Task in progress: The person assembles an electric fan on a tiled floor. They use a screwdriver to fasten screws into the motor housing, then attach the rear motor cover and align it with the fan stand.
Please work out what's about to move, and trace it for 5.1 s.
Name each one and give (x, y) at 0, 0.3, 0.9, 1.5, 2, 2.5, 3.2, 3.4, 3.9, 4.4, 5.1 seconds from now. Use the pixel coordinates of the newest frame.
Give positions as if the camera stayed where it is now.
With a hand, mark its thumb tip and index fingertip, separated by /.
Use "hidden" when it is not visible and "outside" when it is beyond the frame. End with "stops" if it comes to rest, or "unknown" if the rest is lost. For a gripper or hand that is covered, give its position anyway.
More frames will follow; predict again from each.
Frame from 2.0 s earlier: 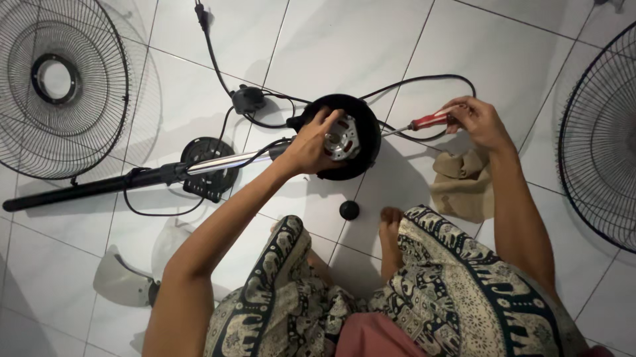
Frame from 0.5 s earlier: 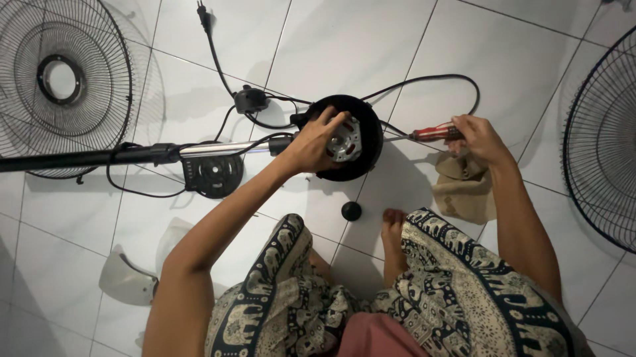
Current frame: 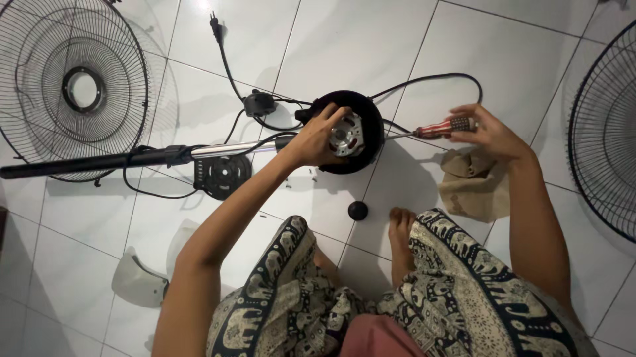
red-handled screwdriver: (433, 130) (429, 130) (429, 136) (430, 134) (454, 124) (450, 113) (454, 117) stops
right hand: (455, 134)/(453, 117) (448, 129)/(446, 122) (450, 116)/(442, 128) (451, 121)/(450, 148) (475, 126)/(478, 115) (428, 136)/(438, 120) (381, 143)/(380, 130) (381, 144)/(380, 129) (387, 144)/(385, 132) (389, 142)/(387, 135) (389, 141)/(387, 139)

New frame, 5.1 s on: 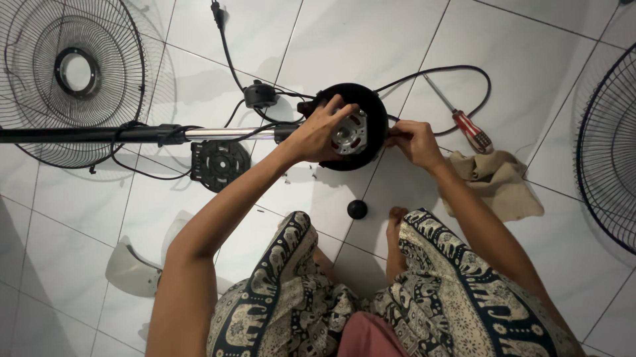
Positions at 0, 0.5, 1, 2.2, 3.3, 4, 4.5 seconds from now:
right hand: (391, 139)/(389, 137) (391, 145)/(386, 134) (385, 146)/(381, 124) (389, 143)/(389, 127) (397, 134)/(396, 124) (391, 145)/(390, 132) (391, 131)/(391, 131)

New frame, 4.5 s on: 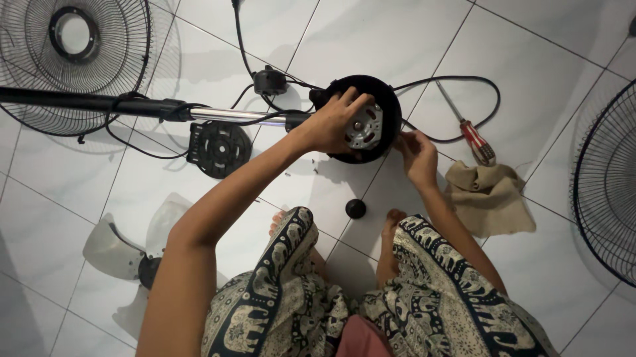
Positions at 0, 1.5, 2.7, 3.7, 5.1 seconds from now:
fan motor with black housing and stand pole: (360, 124) (353, 114) (363, 120) (356, 113) (355, 112)
left hand: (354, 156)/(373, 98) (257, 92)/(257, 76) (297, 140)/(293, 118) (295, 142)/(288, 123) (300, 142)/(295, 103)
right hand: (398, 138)/(397, 138) (396, 143)/(400, 151) (371, 151)/(393, 113) (342, 108)/(346, 108) (343, 109)/(343, 109)

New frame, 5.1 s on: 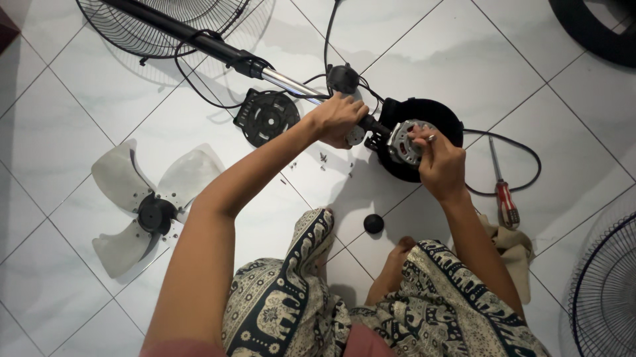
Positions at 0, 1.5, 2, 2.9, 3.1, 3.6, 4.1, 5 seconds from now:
left hand: (348, 146)/(359, 110) (345, 143)/(347, 133) (343, 142)/(362, 109) (352, 132)/(354, 131) (351, 129)/(352, 128) (350, 133)/(352, 122) (354, 145)/(346, 129) (349, 144)/(361, 109)
right hand: (419, 136)/(419, 136) (411, 136)/(415, 131) (400, 158)/(423, 104) (399, 160)/(414, 114) (399, 160)/(414, 113) (397, 160)/(415, 111) stops

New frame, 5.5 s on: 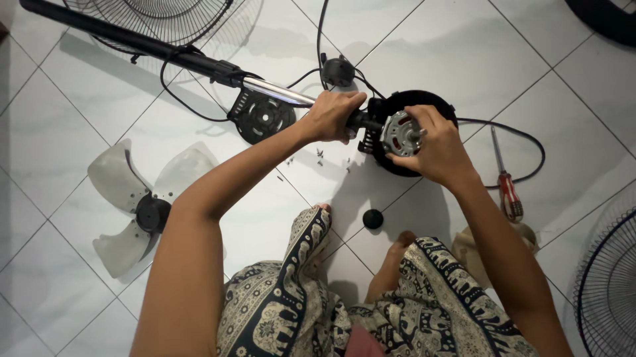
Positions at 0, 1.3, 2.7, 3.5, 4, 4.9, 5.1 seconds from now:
left hand: (345, 139)/(357, 106) (352, 140)/(356, 109) (357, 133)/(345, 112) (351, 131)/(338, 111) stops
right hand: (391, 157)/(406, 109) (397, 162)/(403, 111) (402, 152)/(418, 112) (397, 151)/(416, 114) (392, 163)/(414, 112) (387, 159)/(419, 107) (386, 155)/(422, 88)

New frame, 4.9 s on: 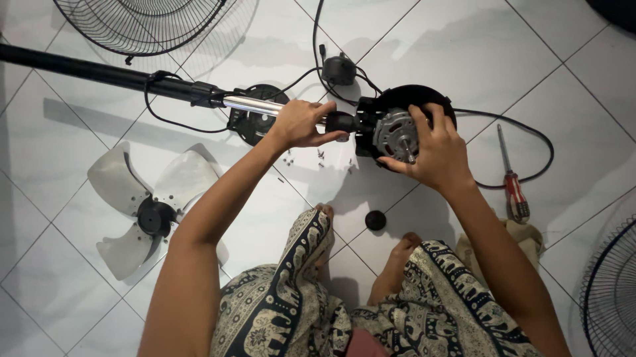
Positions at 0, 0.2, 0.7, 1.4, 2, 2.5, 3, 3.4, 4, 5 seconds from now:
fan motor with black housing and stand pole: (399, 134) (399, 130) (402, 122) (395, 107) (398, 109) (400, 101) (403, 118) (406, 117) (402, 115) (400, 119)
left hand: (344, 137)/(330, 113) (346, 138)/(334, 113) (347, 131)/(334, 108) (341, 120)/(332, 99) (343, 121)/(331, 93) (345, 115)/(332, 98) (350, 123)/(335, 101) (353, 125)/(337, 113) (348, 125)/(337, 105) (347, 125)/(334, 103)
right hand: (383, 161)/(413, 106) (382, 157)/(415, 87) (384, 145)/(421, 87) (379, 134)/(416, 78) (402, 131)/(431, 65) (436, 122)/(435, 72) (448, 107)/(430, 92) (453, 106)/(441, 104) (444, 108)/(428, 100) (439, 141)/(446, 123)

